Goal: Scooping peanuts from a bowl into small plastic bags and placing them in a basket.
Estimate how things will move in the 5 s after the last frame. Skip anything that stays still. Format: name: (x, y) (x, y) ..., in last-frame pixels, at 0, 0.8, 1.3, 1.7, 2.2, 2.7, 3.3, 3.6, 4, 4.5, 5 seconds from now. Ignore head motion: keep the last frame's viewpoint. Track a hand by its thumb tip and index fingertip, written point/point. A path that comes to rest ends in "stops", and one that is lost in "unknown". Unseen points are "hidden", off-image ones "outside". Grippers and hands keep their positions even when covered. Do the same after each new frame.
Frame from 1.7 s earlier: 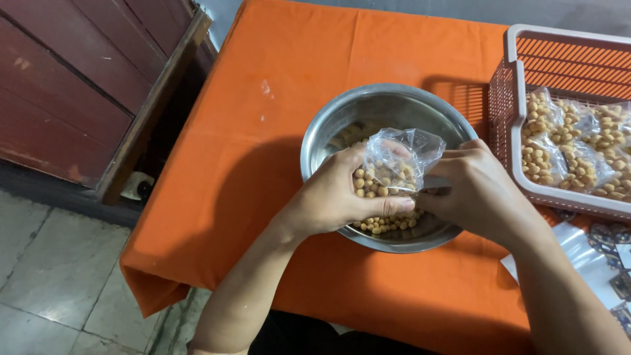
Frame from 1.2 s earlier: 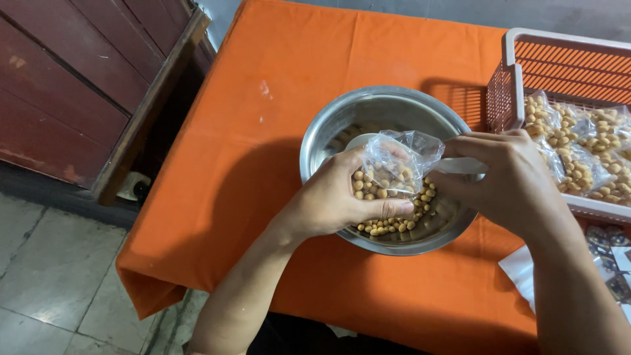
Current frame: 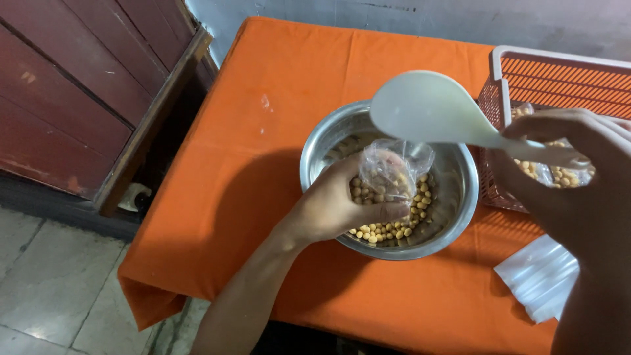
white plastic rice spoon: (456, 118) (432, 168) (452, 135) (435, 142) (429, 177) (460, 128) (457, 145) (466, 125) (421, 210) (428, 196) (430, 175)
clear plastic bag of peanuts: (388, 177) (381, 170) (390, 188) (387, 177) (385, 174) (392, 190) (390, 186) (391, 178) (388, 175) stops
left hand: (408, 210)/(404, 175) (404, 206)/(398, 167) (410, 220)/(413, 181) (408, 214)/(405, 174) (404, 215)/(396, 174) (406, 229)/(403, 191) (408, 222)/(404, 186) (408, 216)/(406, 172) (407, 212)/(402, 170) stops
right hand: (488, 145)/(511, 132) (461, 186)/(459, 162) (487, 159)/(504, 141) (461, 161)/(464, 153) (439, 188)/(437, 170) (501, 148)/(515, 126) (493, 170)/(512, 153) (499, 151)/(515, 132) (438, 221)/(431, 203) (410, 208)/(442, 210) (435, 182)/(437, 171)

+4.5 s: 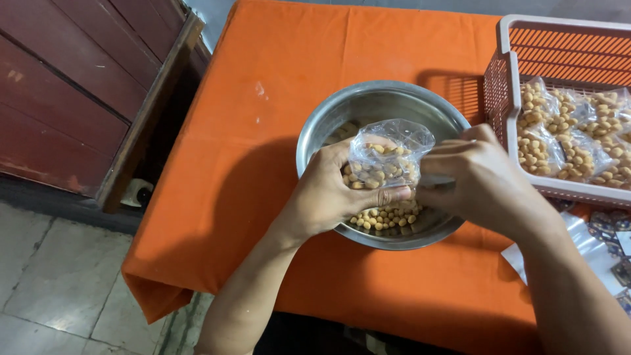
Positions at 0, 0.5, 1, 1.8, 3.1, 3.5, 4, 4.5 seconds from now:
white plastic rice spoon: (430, 180) (431, 158) (452, 112) (427, 182) (460, 113) (423, 170) (432, 164) (469, 98)
clear plastic bag of peanuts: (385, 161) (385, 159) (387, 173) (381, 156) (389, 168) (379, 150) (378, 149) (386, 164)
left hand: (404, 197)/(398, 154) (406, 199)/(402, 153) (410, 206)/(410, 163) (403, 194)/(393, 149) (411, 205)/(406, 160) (399, 181)/(394, 139) (398, 178)/(392, 141) (404, 195)/(401, 154)
right hand: (412, 193)/(445, 194) (437, 165)/(438, 153) (489, 137)/(507, 119) (425, 188)/(449, 194) (499, 143)/(523, 133) (429, 179)/(426, 170) (449, 174)/(447, 157) (503, 116)/(518, 97)

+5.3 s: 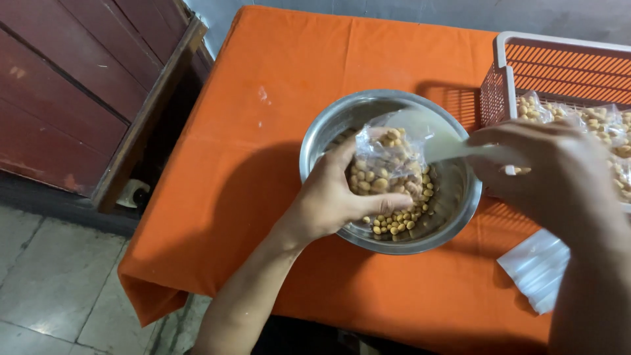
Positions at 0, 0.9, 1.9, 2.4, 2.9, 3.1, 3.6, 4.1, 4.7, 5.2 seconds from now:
white plastic rice spoon: (442, 146) (422, 175) (451, 123) (425, 192) (439, 166) (436, 162) (440, 155) (472, 126) (454, 121) (473, 96)
clear plastic bag of peanuts: (386, 165) (372, 149) (385, 164) (383, 160) (382, 156) (377, 152) (378, 154) (401, 190) (391, 183) (388, 162)
left hand: (407, 204)/(394, 139) (399, 174)/(389, 139) (401, 199)/(389, 138) (403, 195)/(394, 140) (403, 189)/(392, 140) (400, 182)/(389, 139) (400, 184)/(389, 146) (419, 221)/(406, 190) (415, 205)/(408, 171) (411, 192)/(398, 144)
right hand: (471, 156)/(468, 149) (448, 187)/(440, 162) (480, 146)/(485, 130) (438, 200)/(430, 189) (459, 176)/(459, 160) (467, 173)/(462, 155) (474, 170)/(469, 146) (517, 151)/(532, 131) (493, 140)/(507, 122) (509, 120)/(504, 108)

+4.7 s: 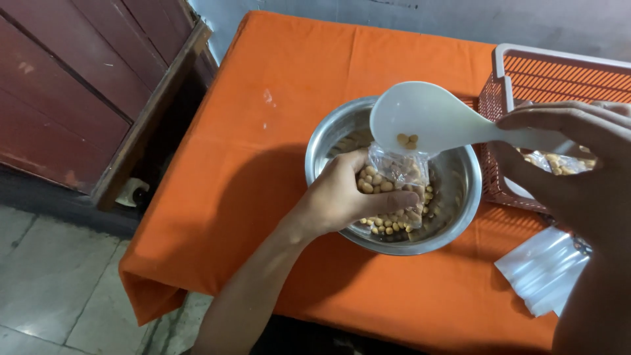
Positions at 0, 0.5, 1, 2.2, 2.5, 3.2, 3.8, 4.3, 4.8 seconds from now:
white plastic rice spoon: (454, 123) (473, 99) (418, 183) (408, 163) (440, 117) (444, 133) hidden hidden hidden
clear plastic bag of peanuts: (392, 180) (390, 160) (378, 150) (364, 139) (378, 160) (378, 157) (373, 147) stops
left hand: (416, 200)/(409, 170) (413, 189)/(399, 145) (399, 176)/(387, 134) (388, 161)/(370, 127) (398, 190)/(394, 150) (399, 186)/(389, 139) (398, 175)/(388, 136) (397, 174)/(387, 136) (396, 169)/(385, 136)
right hand: (490, 143)/(503, 125) (506, 123)/(501, 111) (444, 181)/(462, 204) (402, 166)/(400, 155) (468, 134)/(470, 116) (465, 141)/(464, 132) (410, 181)/(421, 189) (411, 185)/(416, 190) (405, 185)/(418, 190)

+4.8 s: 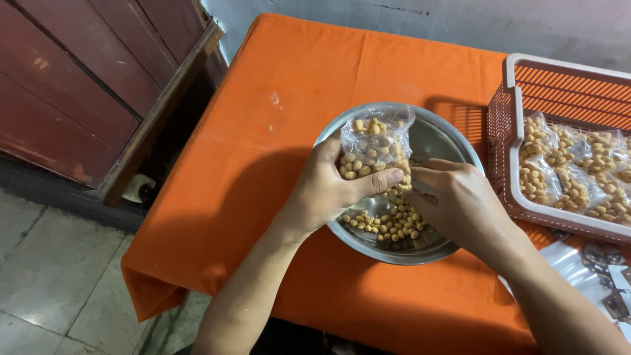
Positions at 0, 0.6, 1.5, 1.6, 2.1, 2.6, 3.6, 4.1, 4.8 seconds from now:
white plastic rice spoon: hidden (418, 174) (462, 124) (479, 106) (399, 185) stops
clear plastic bag of peanuts: (375, 148) (374, 148) (390, 176) (392, 170) (409, 188) (436, 220) outside outside outside
left hand: (400, 175)/(391, 141) (398, 175)/(389, 139) (411, 211)/(407, 153) (408, 204)/(400, 139) (436, 233)/(430, 156) (460, 277)/(463, 224) outside outside outside
right hand: (409, 191)/(422, 197) (419, 178)/(415, 168) (495, 158)/(514, 140) (504, 134)/(524, 120) (432, 204)/(438, 160) (463, 200)/(470, 174) (571, 346)/(568, 326) outside outside

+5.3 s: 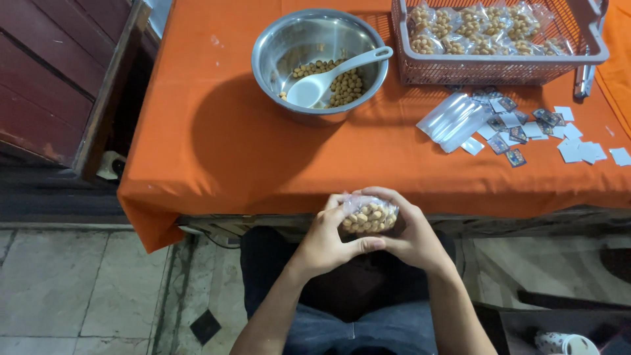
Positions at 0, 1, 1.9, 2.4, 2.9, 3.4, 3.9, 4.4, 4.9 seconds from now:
clear plastic bag of peanuts: (369, 216) (385, 142) stops
left hand: (382, 246)/(375, 199) (381, 154)/(363, 125) (369, 158)/(367, 144) (372, 158)/(369, 150) stops
right hand: (355, 240)/(356, 187) (385, 161)/(404, 126) (487, 160)/(500, 148) (521, 153)/(538, 149) (551, 150)/(560, 131) (518, 134)/(530, 128) (516, 139)/(521, 130) (514, 144)/(513, 123) (513, 144)/(508, 130)

